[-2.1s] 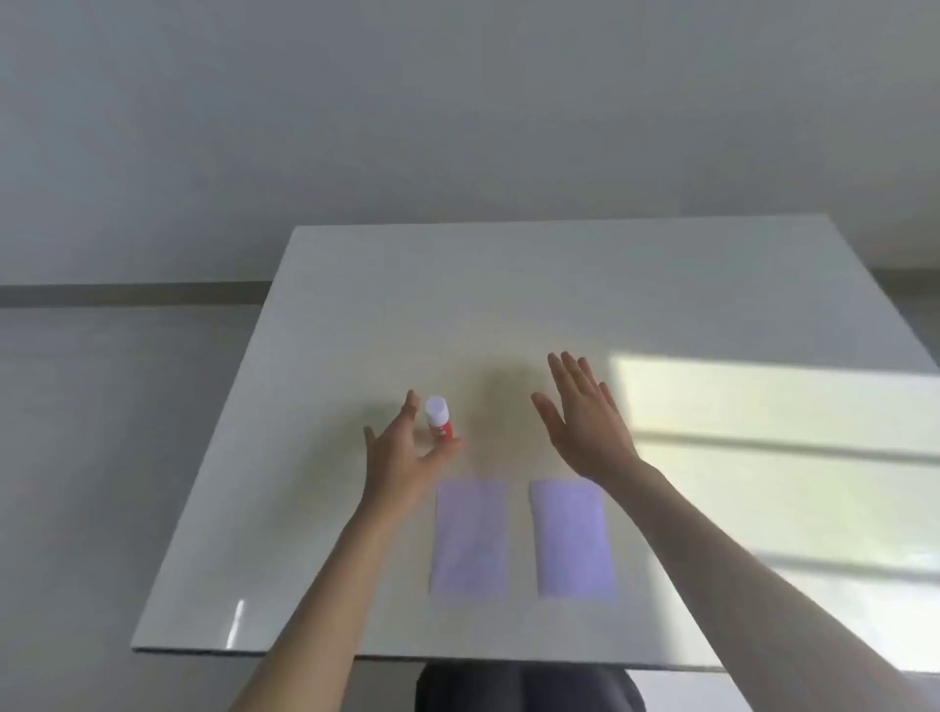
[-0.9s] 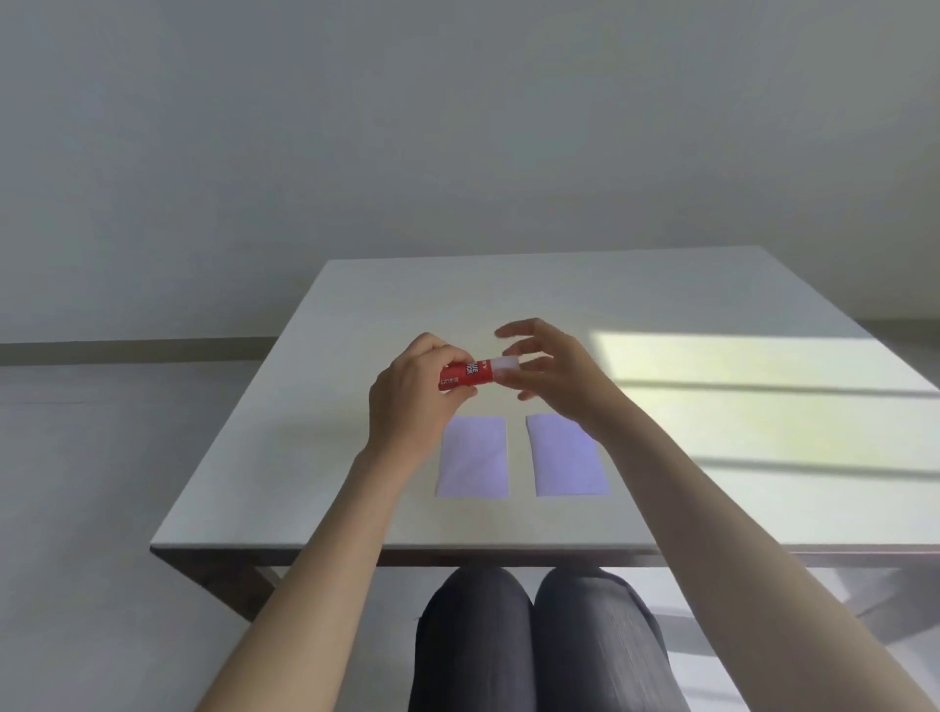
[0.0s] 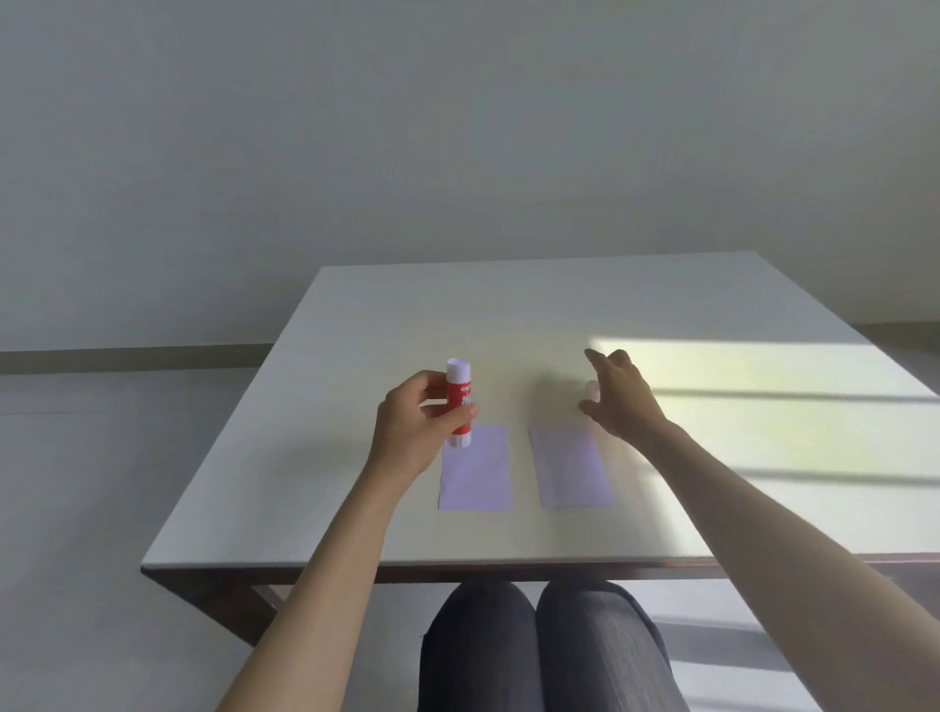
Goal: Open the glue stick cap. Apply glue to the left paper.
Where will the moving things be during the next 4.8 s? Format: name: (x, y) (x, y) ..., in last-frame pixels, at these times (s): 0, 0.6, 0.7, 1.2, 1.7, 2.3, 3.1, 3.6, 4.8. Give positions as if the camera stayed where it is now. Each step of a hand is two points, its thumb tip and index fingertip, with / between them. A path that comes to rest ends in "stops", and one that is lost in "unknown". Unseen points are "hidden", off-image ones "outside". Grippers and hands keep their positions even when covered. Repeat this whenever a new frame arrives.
red glue stick: (460, 402) (481, 364) (472, 363) (473, 355) (494, 369) (490, 381) (487, 434) (493, 461) (491, 451)
left hand: (472, 406)/(463, 389) (496, 353)/(483, 358) (486, 352)/(474, 357) (487, 349)/(478, 349) (502, 367)/(493, 358) (503, 382)/(499, 370) (464, 479)/(430, 390) (465, 494)/(458, 407) (466, 499)/(461, 416)
right hand: (588, 399)/(591, 356) (510, 367)/(508, 412) (508, 362)/(489, 393) (511, 370)/(503, 374) (527, 367)/(518, 416) (521, 374)/(492, 409) (475, 438)/(473, 427) (485, 466)/(476, 457) (478, 455)/(474, 457)

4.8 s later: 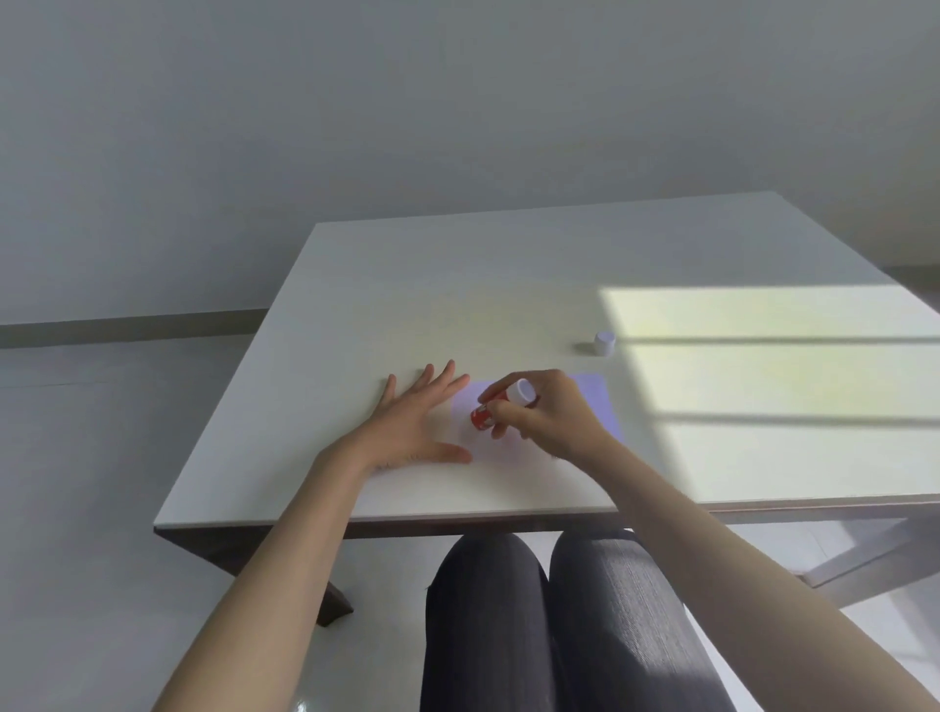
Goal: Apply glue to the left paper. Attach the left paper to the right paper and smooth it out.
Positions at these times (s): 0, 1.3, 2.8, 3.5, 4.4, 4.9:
red glue stick: (501, 405) (468, 321) (444, 328) stops
purple paper sheet: (486, 423) (486, 423) (528, 409) (571, 374) (583, 408) (582, 414)
left hand: (476, 454)/(468, 371) (473, 317)/(473, 327) (405, 342)/(420, 360) (534, 392)/(513, 376) (555, 424)/(531, 414) (551, 425)/(544, 376)
right hand: (488, 409)/(483, 412) (481, 395)/(474, 385) (541, 396)/(541, 411) (610, 383)/(605, 398) (623, 411)/(622, 422) (620, 416)/(619, 386)

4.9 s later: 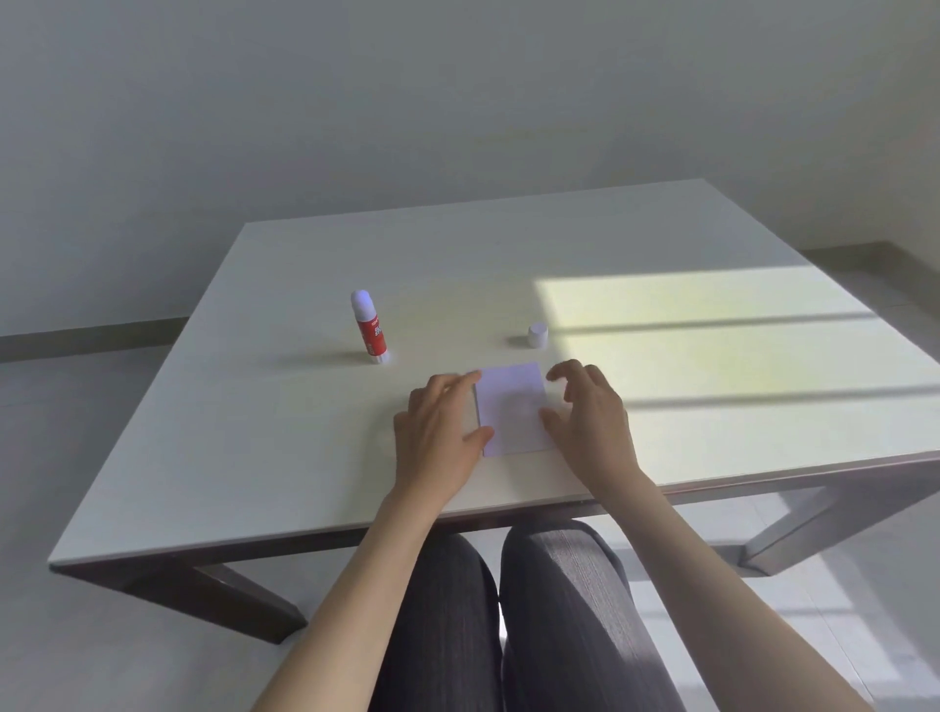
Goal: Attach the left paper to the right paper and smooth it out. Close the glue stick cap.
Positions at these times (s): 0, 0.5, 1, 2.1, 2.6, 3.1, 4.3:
red glue stick: (372, 329) (372, 329) (372, 329) (372, 329) (372, 329) (372, 329) (426, 327)
purple paper sheet: (514, 410) (479, 417) (468, 419) stops
left hand: (485, 422)/(477, 373) (452, 425)/(455, 378) (461, 447)/(443, 370) (460, 448)/(441, 370) (459, 445)/(441, 369) (425, 397)/(426, 360) (435, 310)/(435, 310)
right hand: (552, 408)/(550, 379) (514, 412)/(502, 396) (473, 414)/(480, 366) (476, 414)/(479, 363) (473, 444)/(474, 380) (478, 427)/(480, 369) (460, 327)/(454, 355)

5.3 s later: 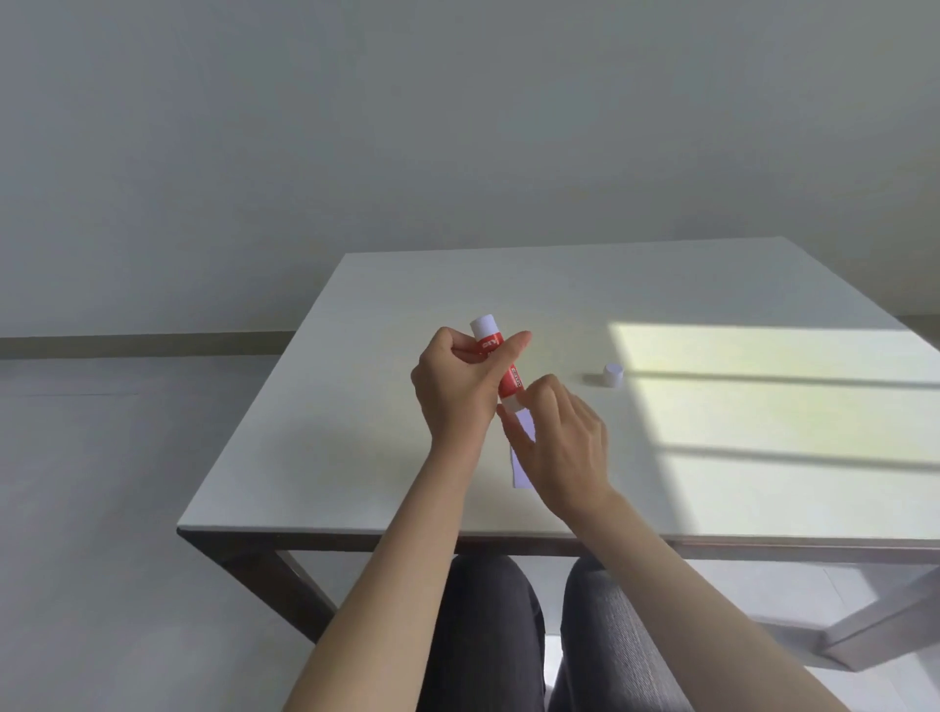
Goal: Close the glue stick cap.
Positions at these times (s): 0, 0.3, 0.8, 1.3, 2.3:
red glue stick: (498, 363) (471, 358) (485, 377) (493, 395) (469, 363)
white glue stick cap: (613, 374) (613, 374) (536, 353) (517, 385) (468, 339)
left hand: (528, 330)/(488, 352) (498, 360)/(477, 356) (510, 380)/(483, 374) (518, 403)/(488, 390) (492, 356)/(461, 358)
right hand: (500, 404)/(524, 404) (605, 380)/(613, 334) (543, 358)/(537, 338) (515, 351)/(547, 395) (597, 451)/(597, 486)

